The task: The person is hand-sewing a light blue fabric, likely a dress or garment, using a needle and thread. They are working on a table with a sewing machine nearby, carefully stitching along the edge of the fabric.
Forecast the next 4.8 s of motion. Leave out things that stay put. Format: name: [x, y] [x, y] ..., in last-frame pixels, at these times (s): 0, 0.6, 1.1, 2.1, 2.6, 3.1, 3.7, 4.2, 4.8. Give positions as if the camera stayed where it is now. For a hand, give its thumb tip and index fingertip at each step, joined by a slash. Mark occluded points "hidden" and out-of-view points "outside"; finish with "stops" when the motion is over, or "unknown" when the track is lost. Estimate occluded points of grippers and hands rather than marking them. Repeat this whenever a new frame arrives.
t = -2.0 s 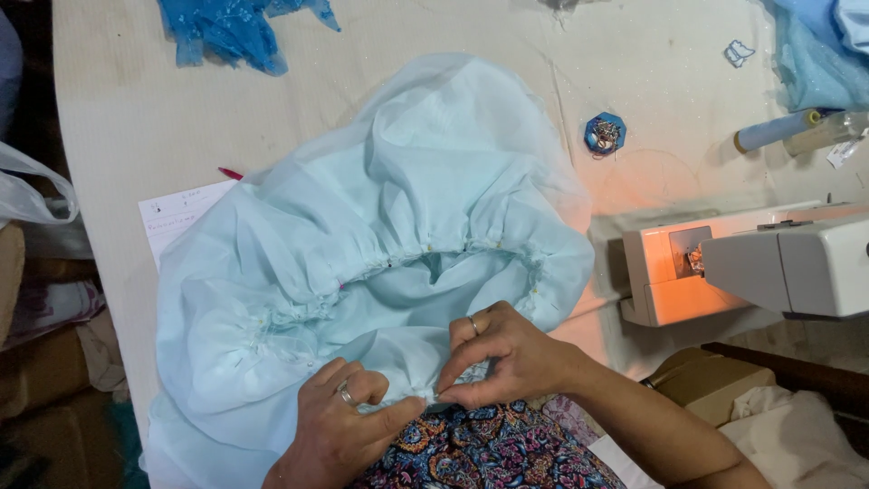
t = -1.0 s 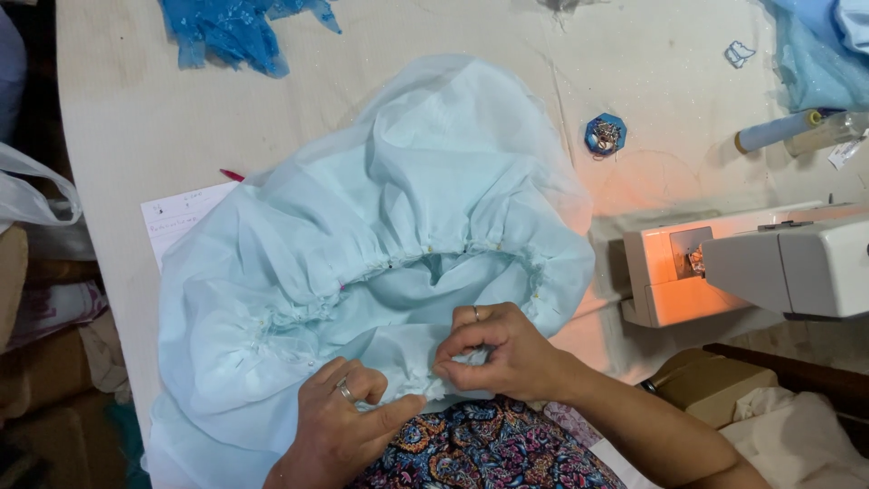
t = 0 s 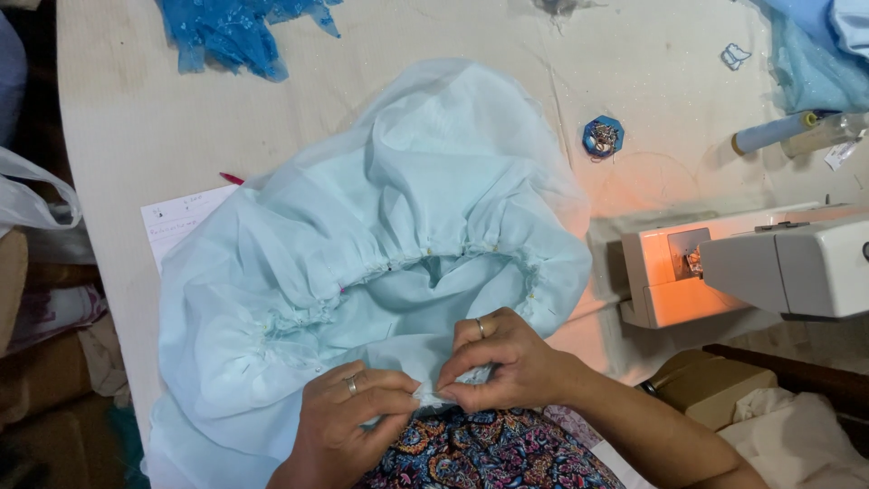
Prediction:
light blue gathered fabric garment: [375, 261] [375, 258] [372, 262] [372, 243] [374, 240] [370, 253] [376, 254] [367, 252] [356, 272]
left hand: [414, 393]/[412, 405] [410, 391]/[412, 393] [422, 387]/[426, 373] [427, 400]/[428, 394] [417, 405]/[419, 393] [399, 436]/[411, 408] [415, 426]/[415, 416] [400, 354]/[398, 354] [392, 348]/[390, 345]
right hand: [437, 397]/[440, 382] [438, 409]/[433, 373] [436, 384]/[433, 367] [447, 388]/[442, 377] [597, 160]/[588, 149] [606, 133]/[606, 132] [596, 131]/[598, 131] [546, 195]/[563, 181] [411, 362]/[399, 359]

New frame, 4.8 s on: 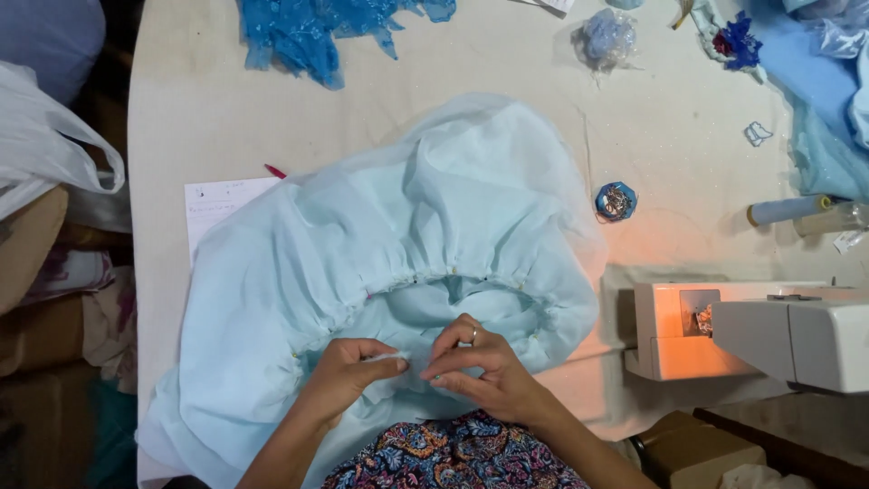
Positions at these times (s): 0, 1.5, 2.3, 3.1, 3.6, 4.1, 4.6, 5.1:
left hand: [406, 362]/[404, 359] [409, 374]/[402, 370] [412, 376]/[404, 373] [413, 382]/[399, 376] [410, 384]/[401, 381] [415, 405]/[402, 403] [405, 461]/[415, 444] [399, 455]/[411, 429]
right hand: [432, 378]/[421, 373] [399, 375]/[397, 371] [405, 370]/[404, 364] [400, 405]/[394, 352] [401, 401]/[396, 364] [427, 392]/[404, 338] [387, 373]/[387, 379] [388, 352]/[381, 340]

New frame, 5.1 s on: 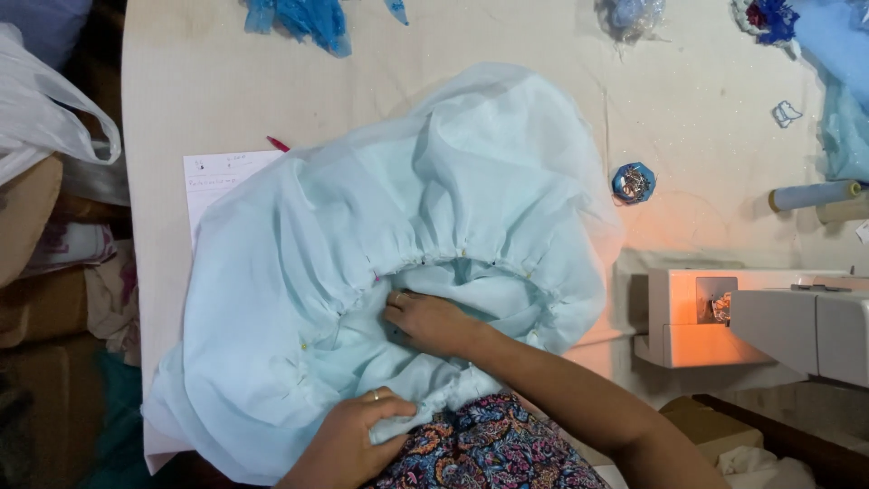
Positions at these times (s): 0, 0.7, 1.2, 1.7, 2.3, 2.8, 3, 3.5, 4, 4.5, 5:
light blue gathered fabric garment: [390, 268] [405, 263] [412, 262] [426, 268] [420, 270] [414, 281] [414, 283] [412, 282] [411, 278] [413, 276] [424, 263]
left hand: [408, 439]/[420, 413] [448, 410]/[421, 365] [435, 397]/[445, 390] [492, 438]/[480, 399] [476, 429]/[492, 415] [491, 414]/[494, 410] [488, 411]/[494, 404] [485, 408]/[480, 398] [474, 405]/[478, 402] [477, 412]/[480, 414] [421, 406]/[427, 400]
right hand: [396, 333]/[389, 321] [513, 329]/[512, 319] [481, 356]/[471, 349] [530, 393]/[524, 387] [531, 413]/[519, 413] [509, 419]/[500, 409] [507, 411]/[496, 399] [508, 432]/[485, 422] [485, 406]/[477, 396] [476, 389]/[467, 381] [522, 400]/[494, 334]

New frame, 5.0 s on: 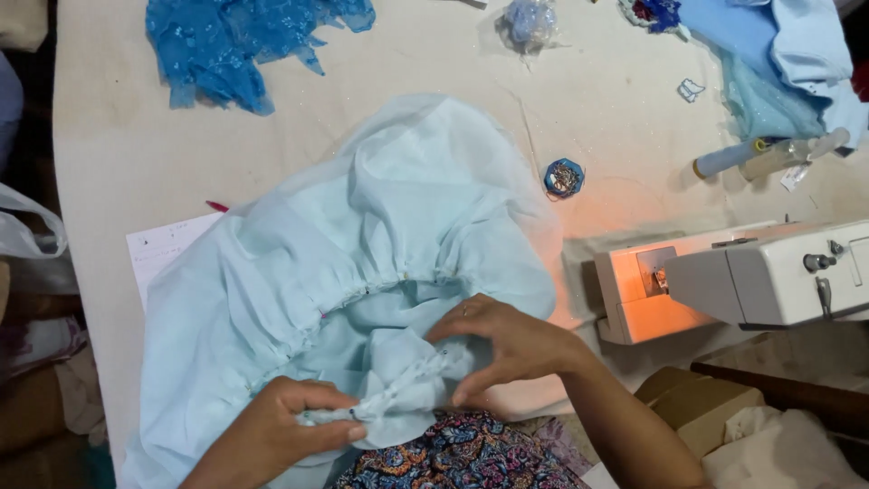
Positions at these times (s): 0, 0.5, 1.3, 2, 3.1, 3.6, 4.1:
left hand: [365, 426]/[375, 419] [295, 423]/[285, 426] [384, 376]/[381, 375] [399, 396]/[400, 364] [393, 403]/[392, 397] [390, 385]/[393, 393] [386, 381]/[391, 392]
right hand: [456, 400]/[428, 343] [421, 373]/[414, 369] [426, 372]/[415, 349] [428, 383]/[415, 366] [421, 395]/[413, 395] [410, 405]/[407, 398] [398, 405]/[407, 386]

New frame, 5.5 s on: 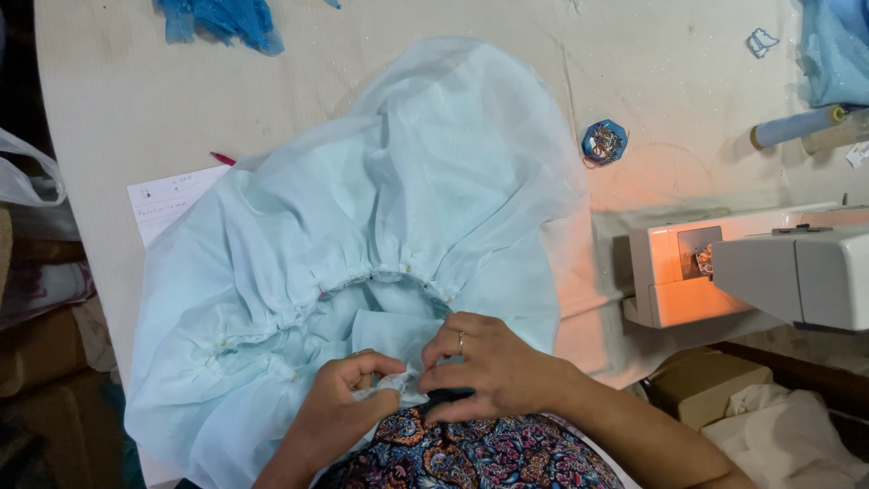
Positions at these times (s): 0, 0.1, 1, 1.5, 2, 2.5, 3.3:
left hand: [395, 394]/[408, 375] [400, 396]/[407, 379] [403, 373]/[403, 380] [405, 374]/[406, 381] [405, 375]/[410, 382] [405, 382]/[413, 385] [409, 392]/[414, 382]
right hand: [422, 412]/[422, 385] [422, 386]/[424, 382] [430, 394]/[433, 397] [412, 390]/[424, 376] [411, 384]/[434, 382] [429, 381]/[427, 386] [441, 391]/[434, 391]

